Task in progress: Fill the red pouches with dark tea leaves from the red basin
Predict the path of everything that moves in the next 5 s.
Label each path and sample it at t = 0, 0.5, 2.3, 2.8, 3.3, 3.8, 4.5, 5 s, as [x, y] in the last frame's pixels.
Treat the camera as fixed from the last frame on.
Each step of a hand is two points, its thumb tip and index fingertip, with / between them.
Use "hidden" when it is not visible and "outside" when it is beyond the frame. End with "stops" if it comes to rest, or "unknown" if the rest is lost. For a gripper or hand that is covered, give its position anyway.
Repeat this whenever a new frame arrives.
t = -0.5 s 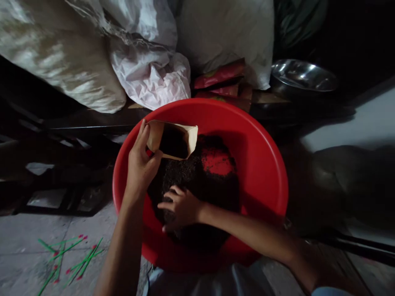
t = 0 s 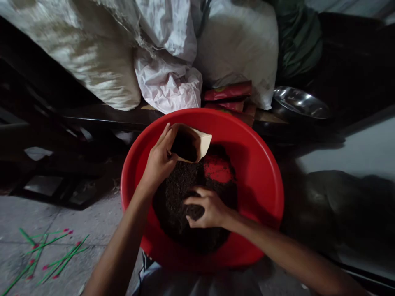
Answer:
red paper pouch: [189, 144] [189, 143] [185, 143] [188, 145] [183, 138] [188, 140] [189, 138] [193, 140]
left hand: [172, 154]/[179, 125] [175, 154]/[180, 124] [168, 151]/[172, 121] [172, 153]/[177, 123] [173, 152]/[177, 125] [174, 147]/[180, 146] [175, 151]/[180, 149] [169, 147]/[177, 148]
right hand: [186, 217]/[182, 204] [213, 150]/[204, 146] [182, 173]/[186, 163] [182, 224]/[174, 211] [189, 145]/[175, 130] unknown

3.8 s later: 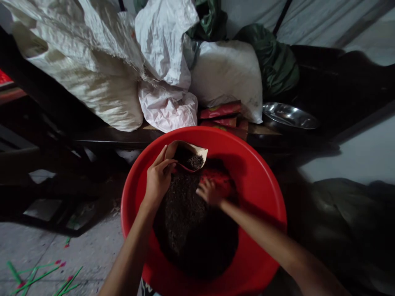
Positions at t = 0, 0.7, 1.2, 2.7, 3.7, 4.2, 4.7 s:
red paper pouch: [187, 156] [188, 154] [191, 156] [216, 191] [212, 194] [208, 200] [233, 189]
left hand: [174, 163]/[179, 162] [175, 167]/[180, 165] [169, 163]/[176, 164] [202, 192]/[206, 192] [203, 198]/[208, 200] [189, 205]/[199, 199] [191, 198]/[198, 205]

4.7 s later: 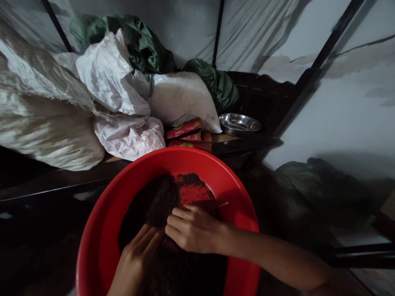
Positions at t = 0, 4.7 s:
left hand: [157, 238]/[167, 244] [130, 285]/[128, 280]

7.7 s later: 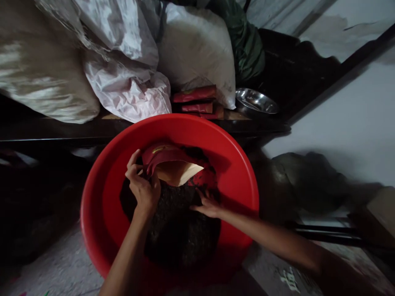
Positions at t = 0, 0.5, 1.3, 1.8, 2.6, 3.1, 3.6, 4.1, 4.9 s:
red paper pouch: [173, 165] [174, 166] [173, 154] [170, 149] [169, 152] [170, 155] [174, 158] [171, 159] [178, 159]
left hand: [154, 168]/[143, 160] [156, 173]/[159, 163] [153, 166]/[157, 143] [149, 160]/[154, 137] [158, 169]/[159, 138] [154, 168]/[155, 139] [158, 170]/[161, 144] [158, 176]/[166, 144] [166, 167]/[168, 143]
right hand: [191, 210]/[197, 190] [185, 216]/[179, 208] [192, 197]/[188, 188] [137, 233]/[133, 211] [185, 164]/[175, 157] [176, 188]/[176, 175] [172, 227]/[169, 212] [179, 167]/[167, 157] [178, 255]/[169, 232]

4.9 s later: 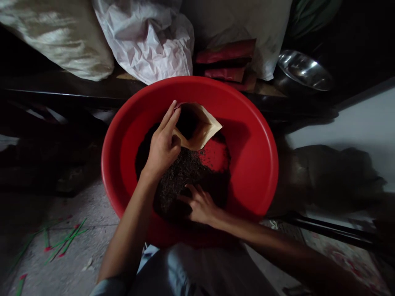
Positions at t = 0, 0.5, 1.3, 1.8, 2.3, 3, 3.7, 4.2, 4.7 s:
red paper pouch: [196, 127] [190, 124] [196, 132] [191, 134] [195, 137] [191, 134] [198, 133] [190, 123] [191, 129]
left hand: [181, 134]/[186, 105] [175, 145]/[188, 111] [178, 143]/[189, 110] [178, 147]/[190, 117] [177, 145]/[188, 115] [179, 148]/[198, 122] [176, 139]/[194, 107] [173, 136]/[188, 103] [167, 136]/[184, 102]
right hand: [182, 216]/[176, 197] [190, 137]/[184, 115] [172, 210]/[174, 186] [191, 153]/[182, 136] [210, 191]/[214, 183] [200, 153]/[193, 139] [172, 225]/[163, 211] [187, 153]/[179, 142] [134, 182]/[133, 165]

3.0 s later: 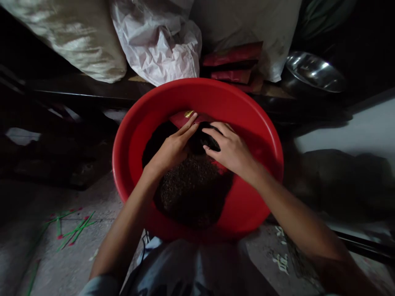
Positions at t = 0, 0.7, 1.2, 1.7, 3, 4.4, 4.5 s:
red paper pouch: [196, 132] [203, 130] [196, 121] [196, 127] [186, 118] [190, 115] [194, 121]
left hand: [185, 145]/[204, 120] [182, 137]/[200, 106] [179, 133]/[195, 102] [174, 133]/[191, 102] [167, 120]/[179, 88] [173, 125]/[190, 90] [172, 126]/[189, 92]
right hand: [205, 150]/[199, 137] [175, 220]/[167, 205] [192, 149]/[185, 139] [142, 177]/[142, 161] [209, 134]/[213, 127] [211, 121]/[199, 117] [230, 133]/[221, 126]

